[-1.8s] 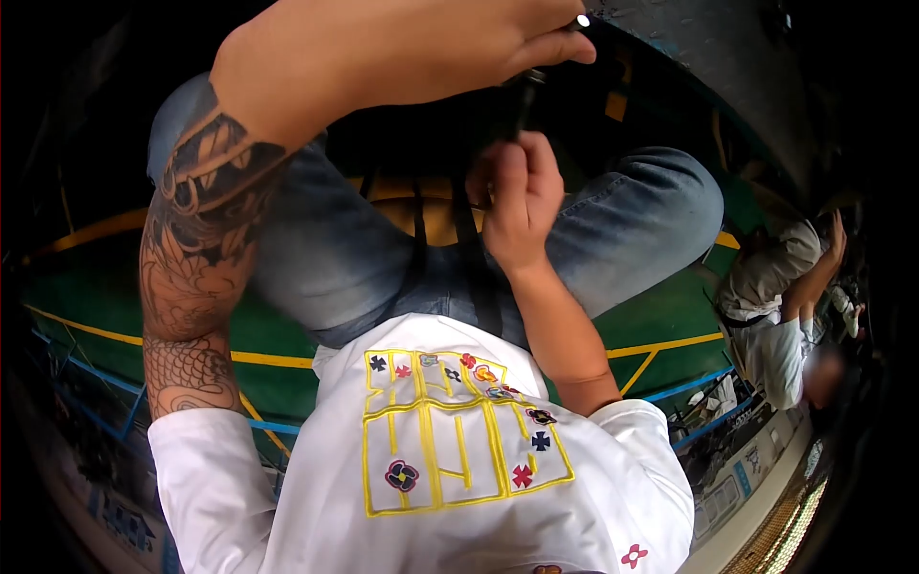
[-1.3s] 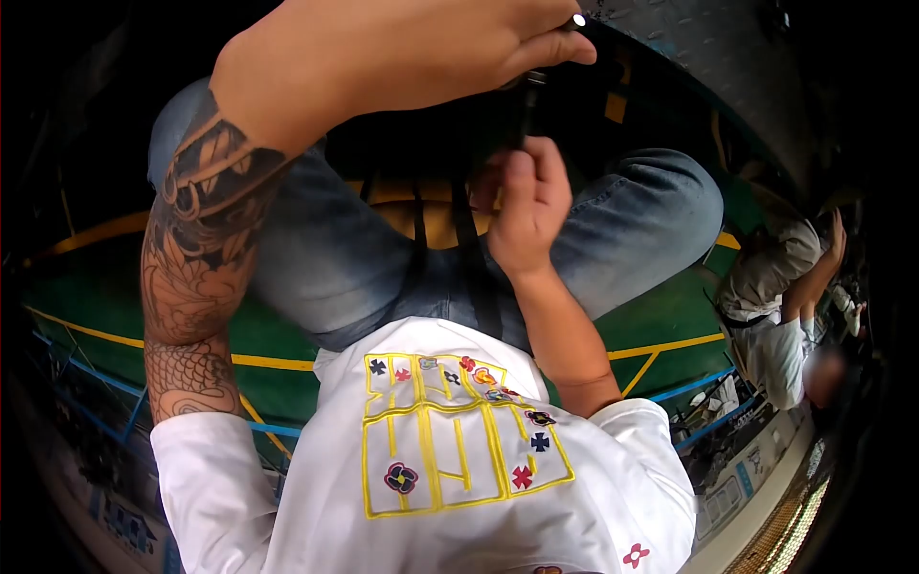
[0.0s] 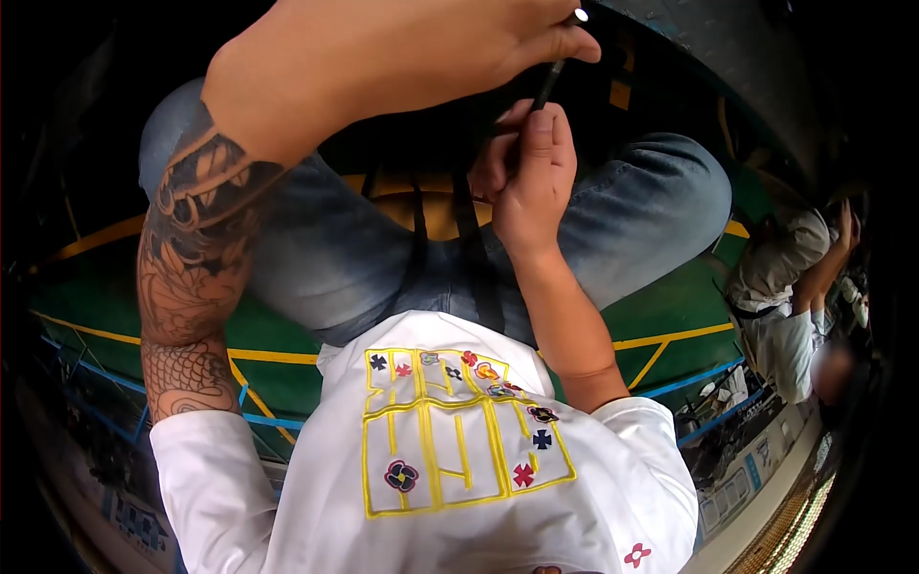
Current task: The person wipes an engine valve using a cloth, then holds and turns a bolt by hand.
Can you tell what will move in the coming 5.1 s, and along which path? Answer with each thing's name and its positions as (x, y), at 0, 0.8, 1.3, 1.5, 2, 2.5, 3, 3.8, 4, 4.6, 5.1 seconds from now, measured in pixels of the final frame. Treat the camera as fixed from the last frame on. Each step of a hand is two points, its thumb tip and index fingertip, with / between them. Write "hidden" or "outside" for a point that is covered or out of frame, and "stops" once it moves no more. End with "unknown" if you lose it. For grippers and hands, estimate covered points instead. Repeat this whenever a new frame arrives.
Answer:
metal engine valve: (577, 19) (521, 16) (455, 80) (464, 76) (470, 94) (462, 93) (464, 90) (466, 94) (463, 88) (467, 82) (466, 77)
long dark hex bolt: (544, 92) (518, 86) (493, 101) (530, 97) (570, 142) (567, 142) (575, 144) (494, 113) (490, 111) (503, 108) (558, 130)
left hand: (584, 45)/(498, 26) (545, 30)/(482, 22) (454, 41)/(422, 60) (462, 40)/(421, 74) (480, 71)/(447, 74) (478, 76)/(432, 83) (469, 66)/(442, 67) (474, 69)/(446, 67) (478, 73)/(442, 70) (468, 65)/(441, 59) (469, 60)/(439, 65)
right hand: (536, 114)/(505, 124) (502, 125)/(480, 140) (508, 145)/(490, 164) (505, 155)/(487, 175) (512, 155)/(488, 173) (513, 161)/(491, 180) (540, 170)/(505, 191) (506, 159)/(487, 184) (497, 158)/(479, 180) (503, 157)/(488, 174) (587, 151)/(590, 129)

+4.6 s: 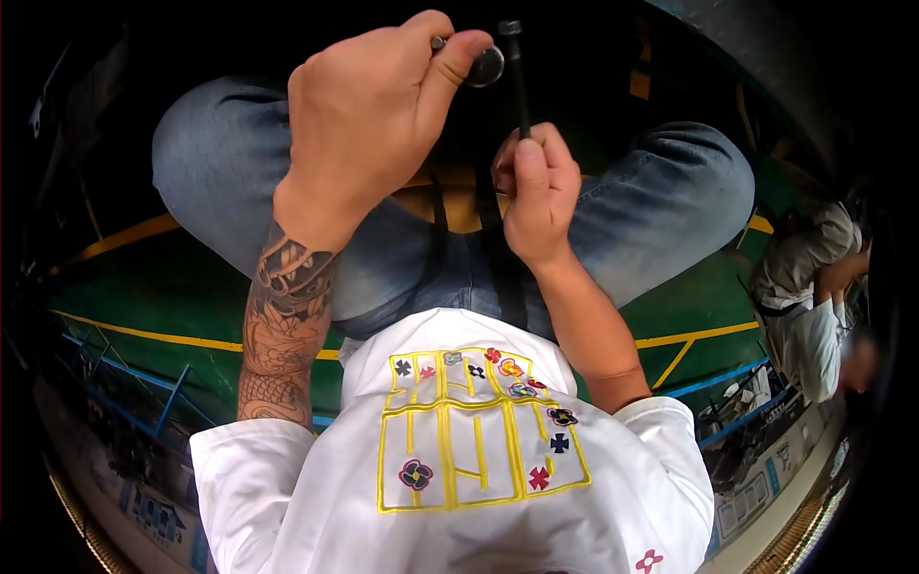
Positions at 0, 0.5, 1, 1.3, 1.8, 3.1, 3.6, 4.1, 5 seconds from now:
long dark hex bolt: (520, 92) (575, 110) (568, 139) (624, 155) (614, 158) (573, 126) (591, 136) (630, 183) (632, 218)
left hand: (479, 45)/(452, 42) (479, 38)/(451, 47) (472, 26)/(438, 48) (473, 27)/(440, 46) (469, 25)/(434, 53) (475, 36)/(454, 43) (477, 36)/(446, 57) (481, 38)/(440, 66) (491, 38)/(445, 70)
right hand: (522, 141)/(507, 160) (607, 130)/(608, 109) (649, 122)/(593, 118) (670, 116)/(631, 127) (631, 118)/(615, 139) (575, 127)/(550, 115) (583, 139)/(551, 136) (639, 190)/(567, 171) (667, 204)/(579, 197)

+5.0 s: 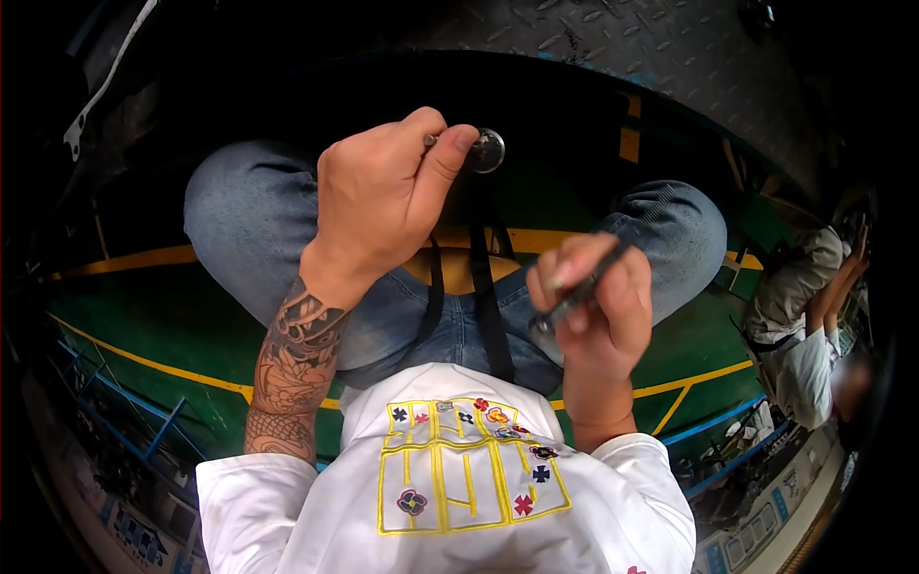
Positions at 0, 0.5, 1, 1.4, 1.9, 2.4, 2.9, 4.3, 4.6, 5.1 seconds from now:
metal engine valve: (480, 148) (549, 32) hidden hidden hidden hidden hidden hidden hidden hidden
long dark hex bolt: (584, 284) (539, 134) (522, 118) (523, 120) (526, 114) (527, 100) (528, 101) (528, 106) (530, 106) (526, 95)
left hand: (475, 131)/(438, 156) (574, 44)/(516, 47) (577, 34)/(517, 36) (584, 37)/(516, 36) (580, 29)/(520, 30) (580, 21)/(525, 22) (582, 18)/(524, 20) (588, 17)/(538, 14) (577, 21)/(528, 22) (572, 22)/(533, 20)
right hand: (613, 271)/(542, 268) (530, 130)/(508, 150) (523, 103)/(496, 135) (523, 102)/(496, 138) (525, 89)/(500, 121) (525, 81)/(501, 123) (523, 84)/(500, 120) (531, 93)/(502, 128) (529, 93)/(503, 133) (527, 80)/(501, 117)

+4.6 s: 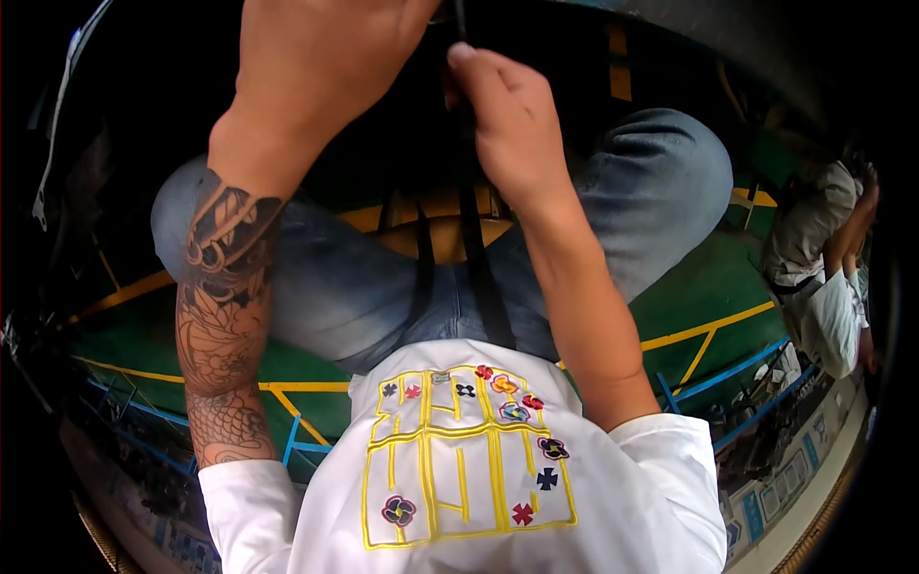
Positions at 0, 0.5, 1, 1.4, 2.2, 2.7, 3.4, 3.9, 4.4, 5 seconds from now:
long dark hex bolt: (464, 57) (457, 46) (450, 36) (452, 40) hidden hidden hidden (450, 24) (486, 38) (477, 54)
right hand: (457, 43)/(443, 93) (450, 30)/(437, 76) (449, 30)/(437, 79) (449, 45)/(441, 91) (450, 33)/(435, 74) (448, 16)/(428, 57) (441, 10)/(421, 59) (445, 11)/(424, 68) (484, 13)/(453, 62) (491, 33)/(432, 74)

